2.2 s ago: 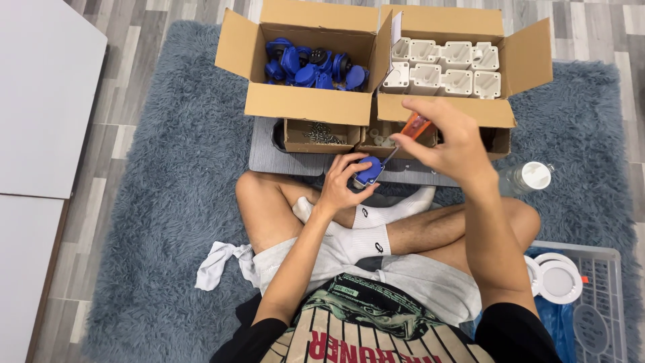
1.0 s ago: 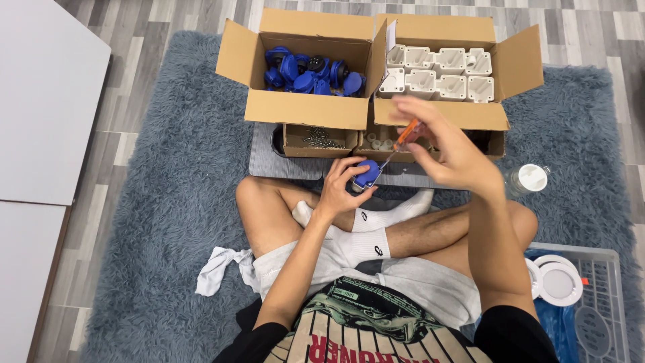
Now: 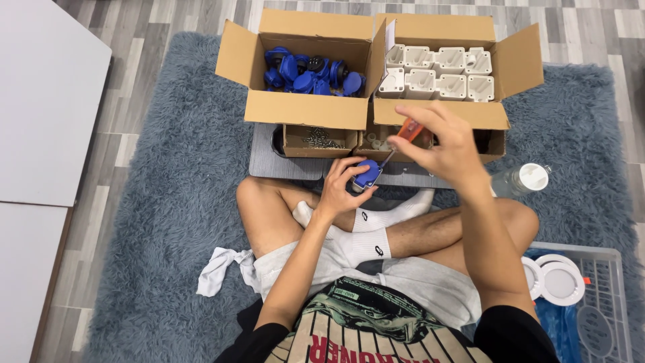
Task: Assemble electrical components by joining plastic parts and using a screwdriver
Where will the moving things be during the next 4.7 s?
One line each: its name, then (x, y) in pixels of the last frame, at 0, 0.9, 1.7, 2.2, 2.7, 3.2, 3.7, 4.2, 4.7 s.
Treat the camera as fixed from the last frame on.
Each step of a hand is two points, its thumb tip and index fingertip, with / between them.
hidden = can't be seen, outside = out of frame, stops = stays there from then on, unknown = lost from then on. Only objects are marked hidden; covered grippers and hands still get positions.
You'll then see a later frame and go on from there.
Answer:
white socket housing with blue cap: (365, 174) (366, 175) (365, 175) (365, 174) (366, 175) (366, 170) (368, 172) (367, 177) (394, 217)
orange-handled screwdriver: (406, 135) (414, 139) (411, 144) (414, 141) (461, 157) (417, 223) (424, 240) (427, 228) (427, 228)
left hand: (375, 186)/(369, 168) (376, 185)/(370, 167) (376, 185)/(370, 167) (376, 185)/(369, 166) (375, 185)/(369, 167) (375, 182)/(369, 162) (374, 190)/(370, 162) (374, 195)/(365, 166) (386, 231)/(400, 206)
right hand: (392, 137)/(395, 106) (387, 128)/(398, 105) (384, 136)/(397, 113) (394, 138)/(399, 113) (430, 150)/(453, 117) (400, 226)/(401, 208) (411, 226)/(413, 220) (402, 218)/(403, 211) (383, 222)/(394, 197)

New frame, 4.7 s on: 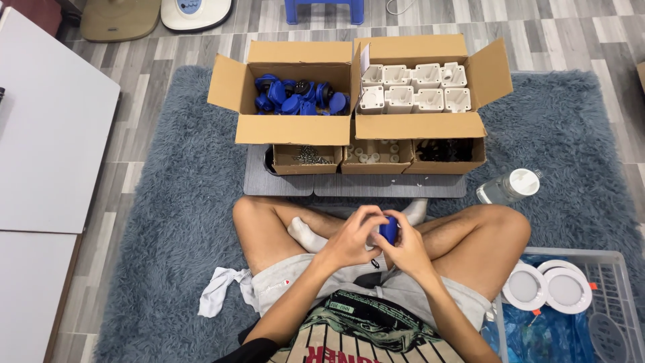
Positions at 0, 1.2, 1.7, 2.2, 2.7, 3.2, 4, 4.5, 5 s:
white socket housing with blue cap: (384, 232) (364, 243) (361, 244) (358, 242) (363, 243) (360, 240) (358, 244) (367, 245) (363, 245)
left hand: (377, 246)/(387, 221) (366, 258)/(362, 227) (352, 241)/(354, 222) (356, 251)/(354, 223) (356, 247)/(358, 227) (362, 258)/(358, 226) (350, 243)/(357, 226) (364, 266)/(359, 229) (357, 249)/(357, 227)
right hand: (374, 238)/(384, 213) (379, 236)/(370, 219) (364, 255)/(366, 225) (359, 265)/(366, 221) (362, 262)/(367, 225) (369, 248)/(367, 223) (360, 262)/(363, 228) (367, 250)/(366, 227) (360, 264)/(364, 227)

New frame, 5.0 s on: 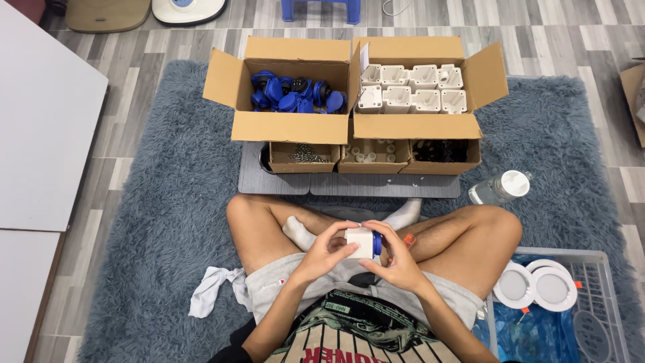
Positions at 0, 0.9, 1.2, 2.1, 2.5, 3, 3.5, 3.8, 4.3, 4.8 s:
white socket housing with blue cap: (363, 243) (359, 246) (359, 242) (360, 238) (362, 244) (370, 242) (372, 251) (372, 254) (379, 251) (359, 266)
left hand: (356, 248)/(357, 225) (346, 236)/(358, 227) (354, 250)/(355, 225) (359, 258)/(352, 222) (353, 252)/(353, 226) (359, 267)/(353, 231) outside outside (341, 268)/(346, 270) (345, 257)/(357, 253)
right hand: (360, 263)/(364, 225) (360, 263)/(362, 233) (361, 256)/(367, 220) (371, 241)/(366, 218) (366, 251)/(364, 229) (371, 247)/(372, 224) (377, 260)/(376, 235) (378, 261)/(377, 237) (379, 262)/(383, 233) (359, 282)/(359, 257)

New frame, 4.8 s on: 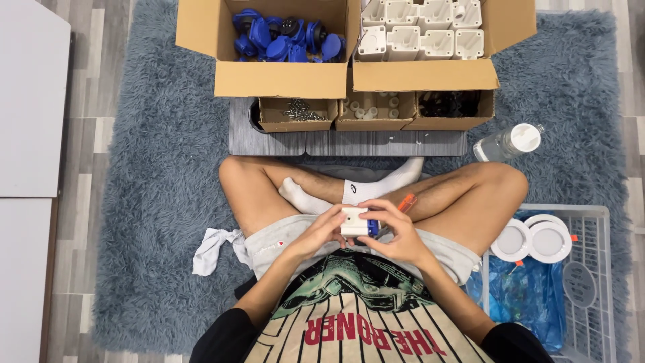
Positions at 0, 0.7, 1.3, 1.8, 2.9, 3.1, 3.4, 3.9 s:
white socket housing with blue cap: (359, 222) (362, 219) (357, 220) (362, 220) (363, 221) (365, 227) (366, 227) (491, 266)
left hand: (344, 213)/(357, 207) (358, 243)/(355, 201) (349, 218)/(356, 203) (362, 243)/(359, 208) (360, 246)/(357, 207) (354, 232)/(357, 207) (364, 248)/(362, 212) (387, 260)/(399, 230)
right hand: (359, 239)/(359, 215) (365, 223)/(363, 201) (356, 239)/(362, 199) (362, 226)/(360, 201) (366, 227)/(366, 202) (364, 241)/(368, 210) (378, 234)/(378, 207) (481, 280)/(504, 260)

